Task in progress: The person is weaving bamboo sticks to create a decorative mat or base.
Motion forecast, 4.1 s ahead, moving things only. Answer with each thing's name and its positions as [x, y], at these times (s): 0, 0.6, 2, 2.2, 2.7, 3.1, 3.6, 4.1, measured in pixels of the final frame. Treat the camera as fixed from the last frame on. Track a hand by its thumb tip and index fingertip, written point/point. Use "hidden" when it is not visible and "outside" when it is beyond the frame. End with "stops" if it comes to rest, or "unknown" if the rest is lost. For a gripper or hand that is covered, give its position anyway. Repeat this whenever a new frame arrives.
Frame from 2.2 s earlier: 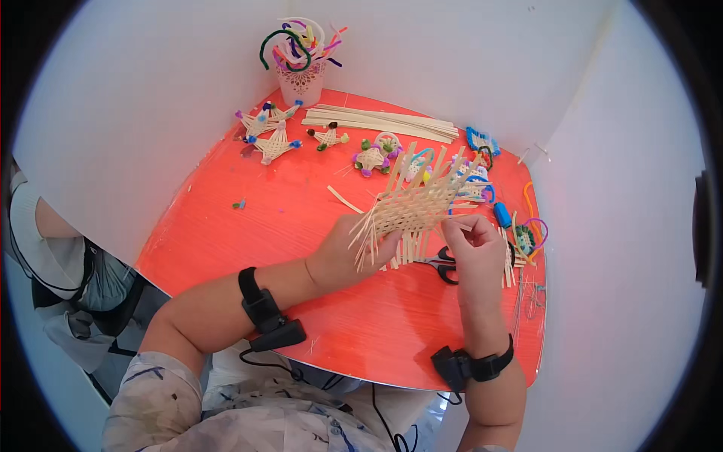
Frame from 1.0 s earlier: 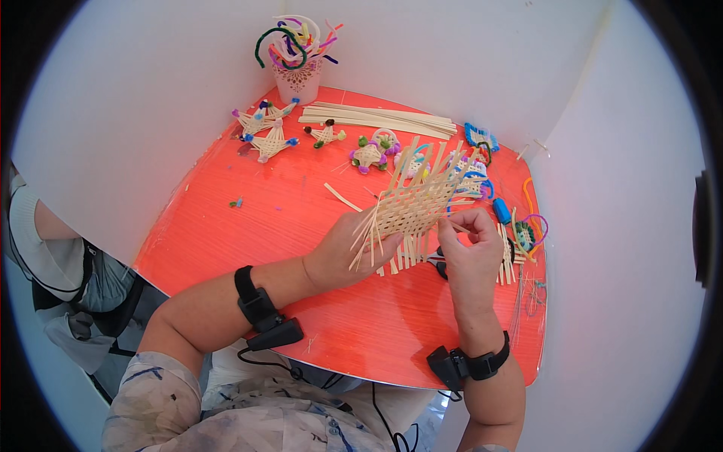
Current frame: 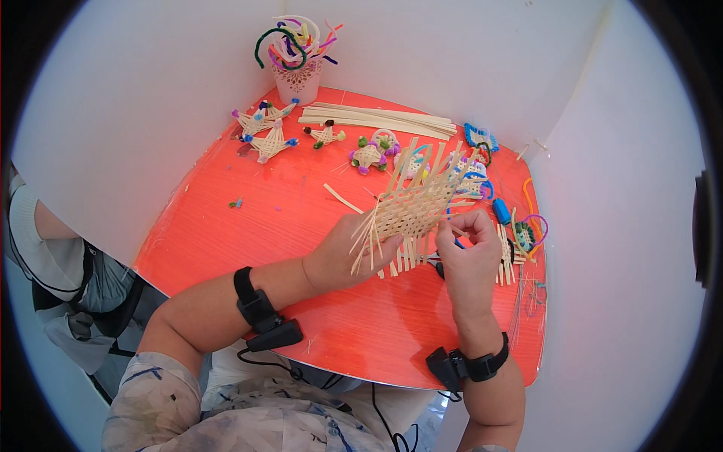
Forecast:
large woven bamboo mat: [410, 211] [421, 223] [421, 220] [419, 221] [418, 218] [411, 211] [407, 206] [406, 203]
left hand: [399, 239]/[413, 210] [401, 259]/[419, 224] [410, 252]/[426, 221] [410, 259]/[428, 225] [405, 243]/[422, 217] [401, 245]/[422, 216] [393, 235]/[405, 210] [395, 233]/[407, 210]
right hand: [442, 226]/[452, 231] [444, 229]/[459, 236] [439, 227]/[451, 231] [437, 227]/[450, 233] [438, 227]/[451, 233] [440, 226]/[452, 233] [452, 216]/[458, 207] [447, 217]/[461, 213]

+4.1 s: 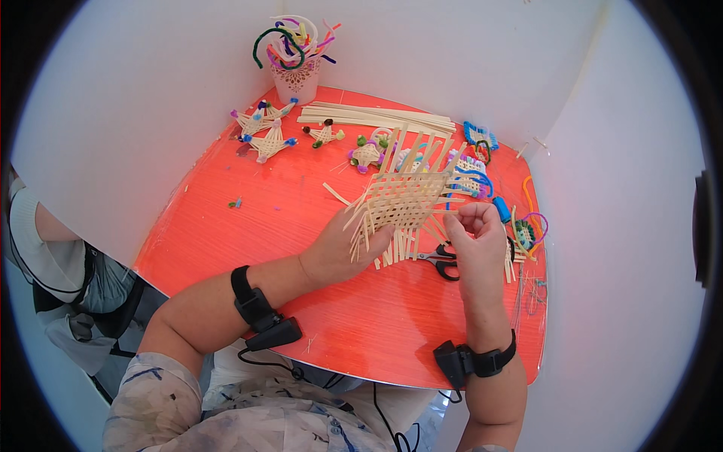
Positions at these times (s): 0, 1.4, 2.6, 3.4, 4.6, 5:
left hand: [393, 232]/[405, 209] [394, 244]/[406, 231] [400, 254]/[417, 220] [395, 239]/[405, 225] [395, 242]/[408, 214] [392, 242]/[410, 215]
right hand: [446, 216]/[460, 212] [439, 218]/[445, 219] [440, 219]/[449, 224] [447, 213]/[448, 209] stops

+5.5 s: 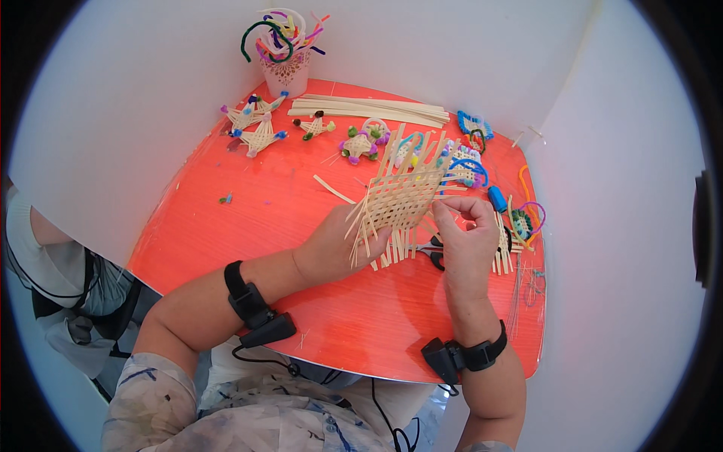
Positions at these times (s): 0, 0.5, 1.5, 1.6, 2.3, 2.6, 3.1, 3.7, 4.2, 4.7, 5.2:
large woven bamboo mat: [402, 200] [409, 210] [414, 213] [414, 214] [410, 217] [398, 198] [399, 198] [405, 207] [403, 206] [405, 210] [407, 212]
left hand: [380, 235]/[398, 227] [391, 240]/[414, 211] [392, 239]/[412, 209] [393, 243]/[414, 212] [397, 249]/[420, 209] [390, 232]/[401, 204] [390, 234]/[401, 204] [394, 238]/[406, 208] [392, 236]/[406, 203] [396, 239]/[411, 208] [395, 239]/[411, 212]

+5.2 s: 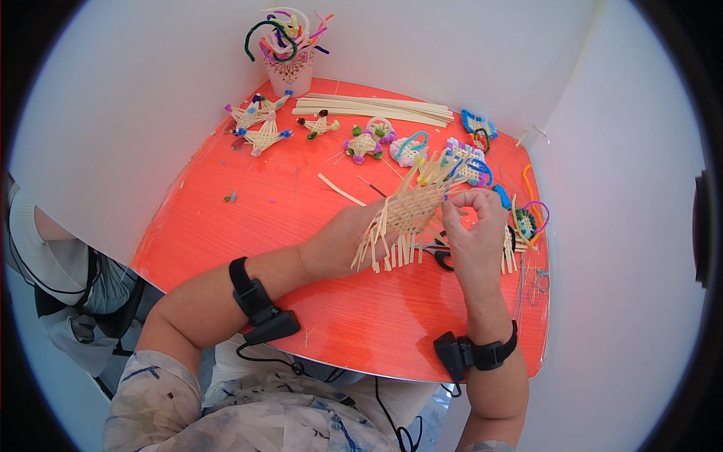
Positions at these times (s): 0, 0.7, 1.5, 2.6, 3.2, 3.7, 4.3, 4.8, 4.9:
large woven bamboo mat: [411, 210] [410, 210] [414, 214] [401, 198] [391, 179] [383, 165] [391, 176] [384, 173] [386, 172]
left hand: [398, 237]/[415, 210] [405, 245]/[429, 204] [406, 245]/[433, 197] [393, 231]/[401, 201] [384, 204]/[392, 192] [376, 192]/[387, 181] [382, 202]/[392, 189] [372, 196]/[383, 188] [375, 202]/[383, 190]
right hand: [447, 208]/[456, 207] [445, 210]/[456, 209] [447, 209]/[458, 214] [463, 189]/[456, 180] [424, 209]/[426, 198] [424, 213]/[428, 186] [402, 222]/[427, 187] [410, 233]/[411, 206] [413, 232]/[410, 210]

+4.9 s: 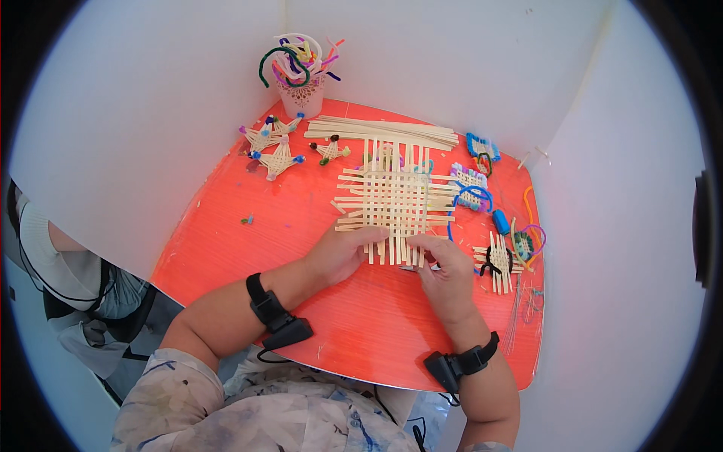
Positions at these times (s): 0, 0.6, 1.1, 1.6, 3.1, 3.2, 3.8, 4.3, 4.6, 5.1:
left hand: [383, 229]/[392, 217] [389, 237]/[397, 220] [387, 233]/[397, 215] [390, 239]/[395, 218] [394, 240]/[402, 223] [394, 240]/[402, 223] [390, 233]/[398, 215] [383, 232]/[393, 219] [388, 237]/[397, 221] [389, 244]/[397, 228]

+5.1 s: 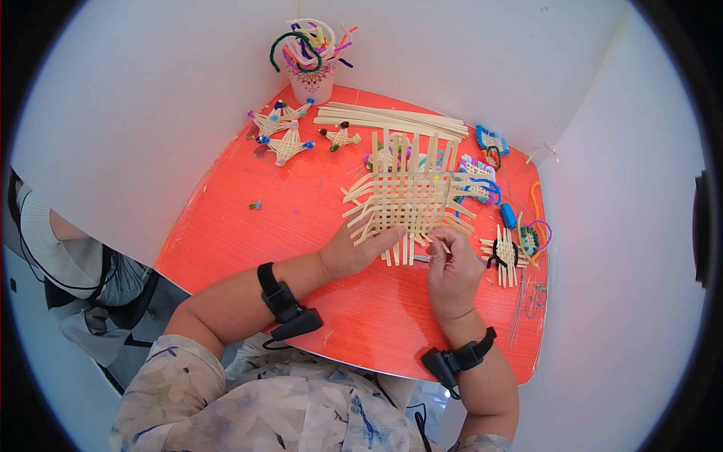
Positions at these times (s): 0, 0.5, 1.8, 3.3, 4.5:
large woven bamboo mat: [409, 201] [402, 190] [403, 192] [424, 234] [413, 248]
left hand: [398, 233]/[407, 217] [396, 221]/[405, 209] [396, 220]/[405, 209] [368, 179]/[409, 197] [405, 237]/[412, 231]
right hand: [430, 238]/[437, 233] [433, 238]/[436, 227] [434, 240]/[440, 231] [472, 216]/[474, 212] [444, 231]/[448, 232]

